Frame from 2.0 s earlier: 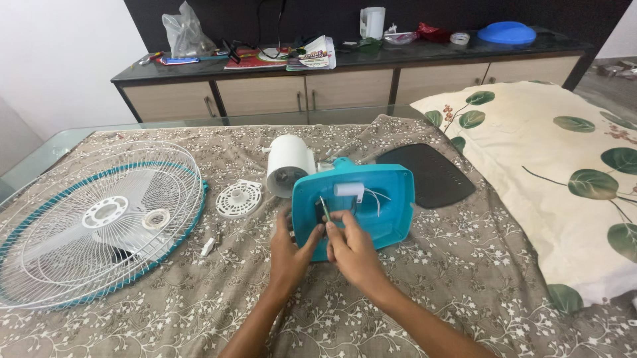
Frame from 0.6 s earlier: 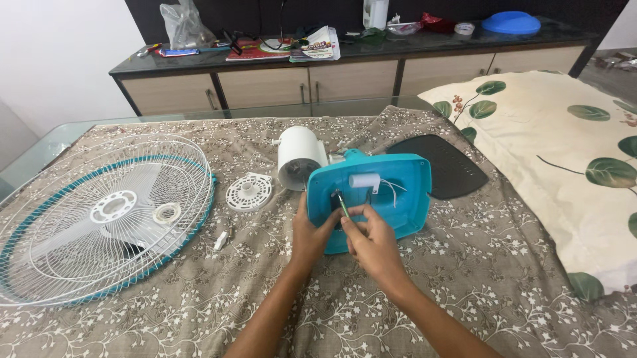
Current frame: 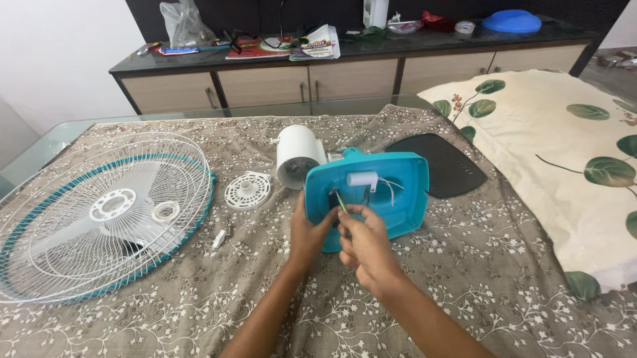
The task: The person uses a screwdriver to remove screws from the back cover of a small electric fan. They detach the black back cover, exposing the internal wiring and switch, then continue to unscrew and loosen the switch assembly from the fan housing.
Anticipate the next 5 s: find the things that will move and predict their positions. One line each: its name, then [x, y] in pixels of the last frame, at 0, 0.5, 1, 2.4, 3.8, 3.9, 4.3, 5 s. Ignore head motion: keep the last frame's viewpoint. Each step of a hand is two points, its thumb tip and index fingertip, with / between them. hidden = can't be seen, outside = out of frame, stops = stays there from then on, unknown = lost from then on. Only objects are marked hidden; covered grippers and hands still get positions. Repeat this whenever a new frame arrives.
right hand: [343, 212]/[340, 211] [342, 207]/[345, 206] [350, 212]/[353, 198] [351, 231]/[349, 196] [353, 217]/[347, 206] [354, 218]/[346, 206] [355, 205]/[361, 197] [345, 216]/[350, 202]

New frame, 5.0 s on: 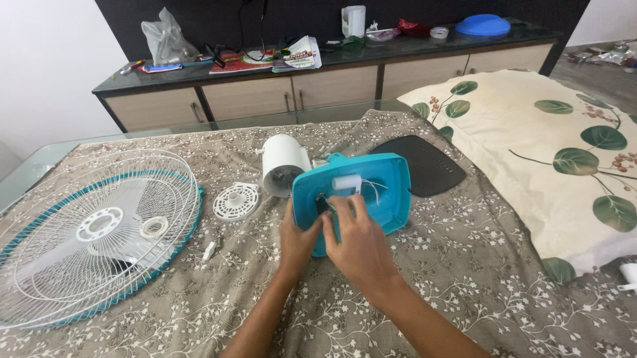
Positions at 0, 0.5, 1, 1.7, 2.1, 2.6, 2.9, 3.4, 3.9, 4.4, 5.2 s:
green-handled screwdriver: [330, 207] [331, 206] [329, 204] [327, 204] [328, 203] [328, 202] [333, 208] [329, 205] [337, 207] [358, 207] [410, 200]
right hand: [328, 217]/[332, 204] [331, 214]/[336, 212] [332, 221]/[328, 210] [330, 219]/[334, 215] [332, 210]/[339, 206] [333, 224]/[330, 218] [329, 213]/[338, 210] [340, 222]/[333, 216] [343, 219]/[345, 205] [341, 220]/[346, 211] [407, 206]/[406, 197]

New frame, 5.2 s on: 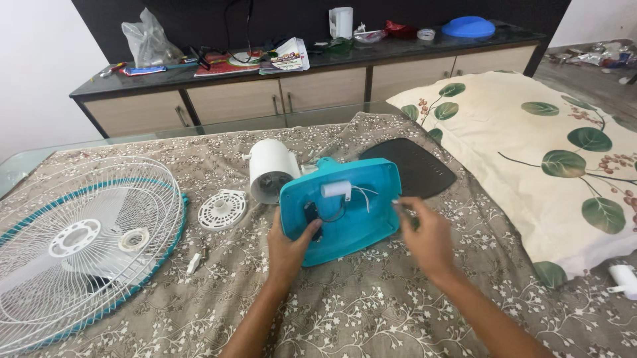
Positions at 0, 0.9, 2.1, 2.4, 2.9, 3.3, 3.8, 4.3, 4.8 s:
green-handled screwdriver: [400, 205] [480, 221] [328, 254] [330, 258] [329, 259] [339, 266] stops
left hand: [319, 221]/[299, 201] [317, 221]/[299, 204] [317, 225]/[301, 208] [317, 226]/[301, 208] [318, 226]/[301, 207] [318, 225]/[302, 207] [319, 226]/[303, 209] [322, 227]/[305, 212] [323, 227]/[306, 214]
right hand: [397, 211]/[396, 203] [469, 231]/[471, 226] [331, 262]/[325, 269] [333, 265]/[326, 272] [333, 260]/[321, 273] [338, 256]/[320, 268] [338, 254]/[319, 265] [342, 250]/[323, 260] [340, 257]/[322, 269]

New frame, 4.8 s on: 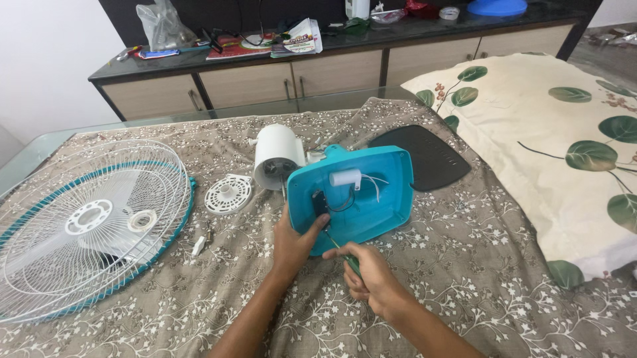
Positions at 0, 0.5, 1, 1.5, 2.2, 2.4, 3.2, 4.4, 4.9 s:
green-handled screwdriver: [347, 257] [349, 256] [349, 257] [345, 259] [340, 248] [339, 248] [345, 251] [331, 246] [337, 250]
right hand: [344, 248]/[326, 260] [347, 247]/[327, 258] [346, 248]/[327, 257] [342, 248]/[325, 255] [335, 247]/[334, 251] [337, 251]/[340, 254] [338, 251]/[341, 244] [330, 265]/[330, 257] [330, 254]/[340, 244]

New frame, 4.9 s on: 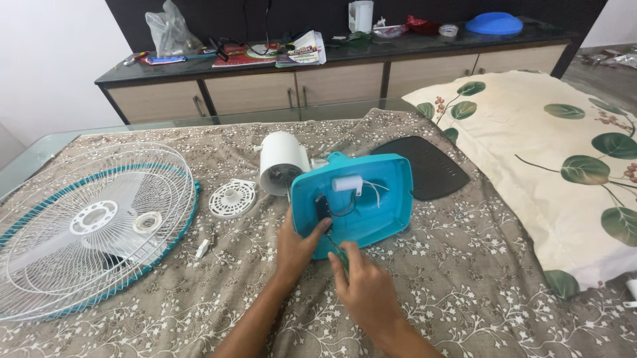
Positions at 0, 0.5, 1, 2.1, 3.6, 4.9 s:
right hand: [333, 257]/[342, 248] [336, 264]/[342, 262] [346, 254]/[351, 247] [342, 267]/[336, 253] [341, 257]/[345, 246] [341, 261]/[344, 251]

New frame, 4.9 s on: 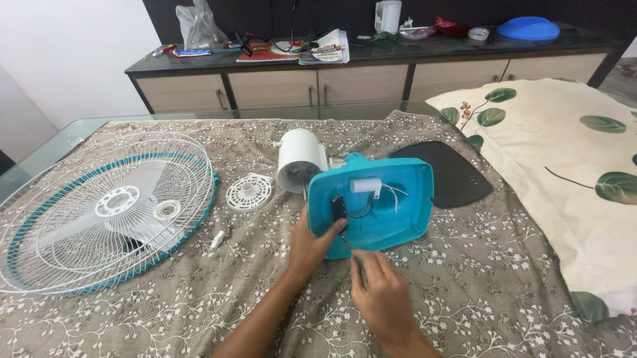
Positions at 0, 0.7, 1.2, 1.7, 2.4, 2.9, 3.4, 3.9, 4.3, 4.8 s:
green-handled screwdriver: [355, 257] [358, 254] [355, 251] [359, 253] [364, 251] [378, 244] [374, 251] [483, 233] [530, 245] [518, 243]
left hand: [345, 221]/[327, 201] [345, 221]/[328, 200] [323, 219]/[305, 207] [335, 241]/[339, 228] [343, 237]/[339, 234] [353, 241]/[355, 230] [356, 247]/[366, 220] [361, 247]/[368, 228] [361, 248]/[367, 232] [358, 243]/[363, 230]
right hand: [353, 262]/[357, 252] [355, 259]/[361, 248] [355, 261]/[356, 250] [359, 265]/[354, 254] [377, 271]/[370, 243] [371, 251]/[378, 241] [365, 251]/[368, 240] [473, 240]/[473, 232] [517, 248]/[516, 242] [506, 251]/[509, 242]

